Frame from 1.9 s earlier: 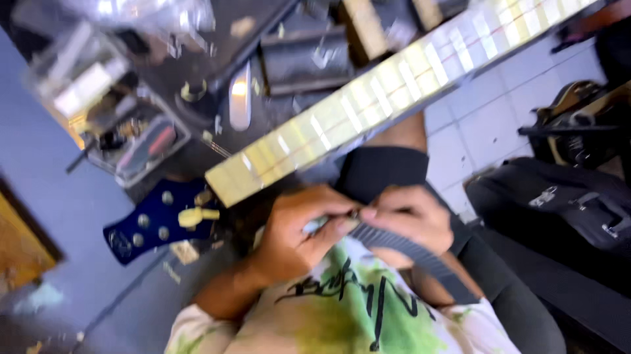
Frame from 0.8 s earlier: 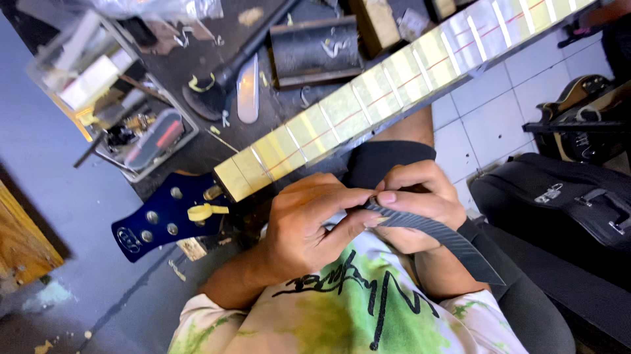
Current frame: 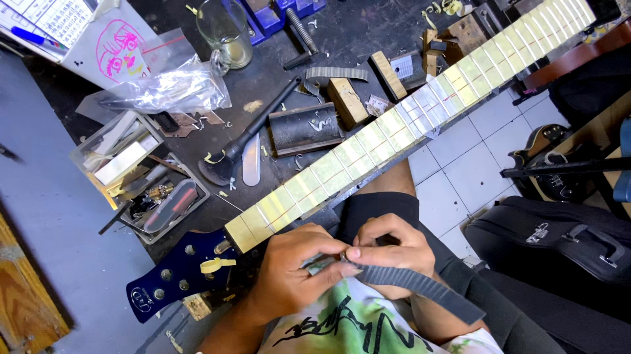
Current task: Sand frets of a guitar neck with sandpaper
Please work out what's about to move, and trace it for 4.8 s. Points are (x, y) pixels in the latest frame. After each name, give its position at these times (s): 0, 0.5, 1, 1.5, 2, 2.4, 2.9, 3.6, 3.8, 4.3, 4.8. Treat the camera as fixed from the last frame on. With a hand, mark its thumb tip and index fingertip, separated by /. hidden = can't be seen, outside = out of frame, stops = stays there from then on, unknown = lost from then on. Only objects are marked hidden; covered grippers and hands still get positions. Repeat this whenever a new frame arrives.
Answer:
sandpaper strip wrapped on a fret file: (409, 280) (410, 244) (395, 274) (362, 280) (344, 273) (344, 279) (346, 270) (349, 270) (362, 265) (367, 242) (376, 237)
left hand: (355, 265)/(350, 255) (352, 260)/(351, 246) (343, 274)/(349, 260) (340, 256)/(347, 257) (320, 252)/(326, 255) (327, 269)/(326, 259) (316, 254)/(326, 255) (308, 270)/(306, 257) (286, 216)/(275, 202) (294, 218)/(277, 189) (296, 226)/(276, 193)
right hand: (356, 264)/(351, 251) (355, 279)/(350, 237) (366, 280)/(360, 258) (342, 254)/(348, 254) (336, 264)/(322, 243) (332, 264)/(319, 249) (332, 261)/(320, 244) (325, 254)/(320, 239) (323, 244)/(332, 231) (336, 215)/(345, 213) (344, 206)/(349, 202)

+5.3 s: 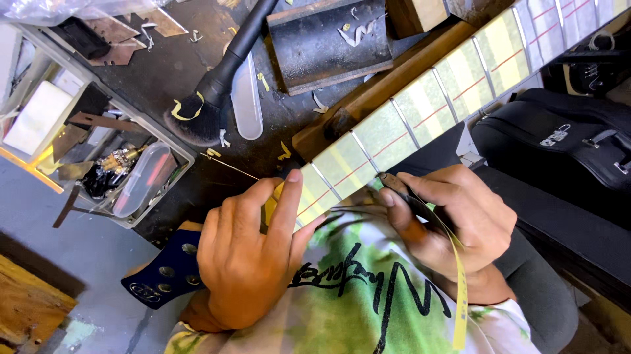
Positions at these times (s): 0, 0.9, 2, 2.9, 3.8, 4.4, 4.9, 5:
sandpaper strip wrapped on a fret file: (444, 228) (341, 168) (379, 203) (385, 237) (363, 213) (401, 238) (416, 242) (407, 236)
taped guitar neck with blue headstock: (439, 98) (444, 90) (444, 94) (447, 85) (435, 89) (441, 91) stops
left hand: (325, 218)/(295, 176) (303, 191)/(279, 180) (324, 222)/(296, 177) (318, 225)/(293, 181) (296, 212)/(292, 176) (323, 217)/(294, 174) stops
right hand: (384, 187)/(398, 179) (340, 131)/(357, 124) (350, 149)/(366, 135) (377, 207)/(388, 166) (357, 185)/(367, 159) (376, 183)/(388, 169) (385, 216)/(392, 175) (375, 183)/(386, 166)

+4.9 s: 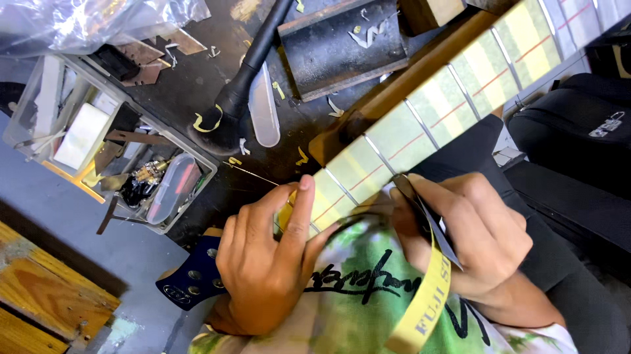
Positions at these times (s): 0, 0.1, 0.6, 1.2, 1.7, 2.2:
sandpaper strip wrapped on a fret file: (436, 251) (427, 244) (436, 252) (429, 252) (382, 230) (504, 230)
right hand: (401, 224)/(409, 180) (391, 189)/(402, 171) (405, 211)/(410, 178) (395, 196)/(405, 174) (379, 183)/(397, 160) (475, 193)/(481, 189)

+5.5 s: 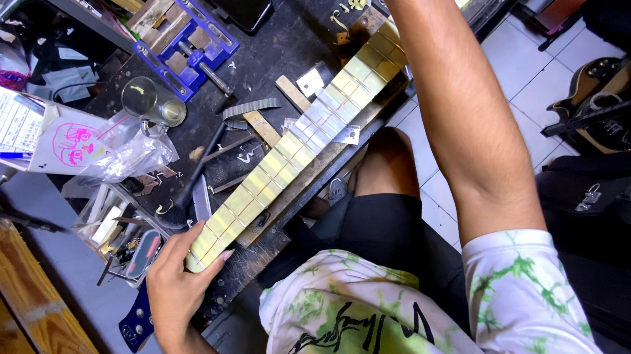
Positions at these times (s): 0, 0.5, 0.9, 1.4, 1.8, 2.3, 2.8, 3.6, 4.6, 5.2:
sandpaper strip wrapped on a fret file: hidden hidden hidden (392, 213) (393, 238) (380, 240) (385, 242) (378, 239) (374, 243) (379, 248)
taped guitar neck with blue headstock: (278, 165) (273, 172) (267, 182) stops
curled yellow masking tape scrap: hidden hidden hidden (161, 306) (161, 306) (161, 306) (161, 306) (161, 306) (163, 313) (153, 320)
left hand: (226, 254)/(201, 222) (228, 259)/(200, 223) (169, 279)/(172, 243) (242, 325)/(238, 296) (168, 293)/(161, 277) (171, 287)/(170, 274) (174, 294)/(172, 279) (192, 298)/(168, 281) (156, 313)/(139, 304) (141, 314)/(138, 323)

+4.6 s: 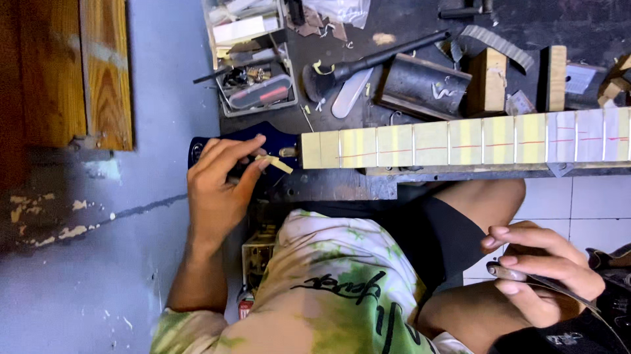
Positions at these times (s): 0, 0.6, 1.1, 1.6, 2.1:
sandpaper strip wrapped on a fret file: (552, 285) (569, 299) (586, 279) (615, 281) (598, 303)
curled yellow masking tape scrap: (275, 162) (292, 170) (315, 106) hidden hidden
left hand: (267, 156)/(264, 136) (285, 154)/(282, 162) (325, 117)/(324, 92) (392, 34)/(403, 18) (503, 38)/(441, 19)
right hand: (503, 283)/(505, 263) (493, 285)/(498, 266) (506, 262)/(507, 243) (520, 255)/(517, 238) (502, 270)/(504, 253)

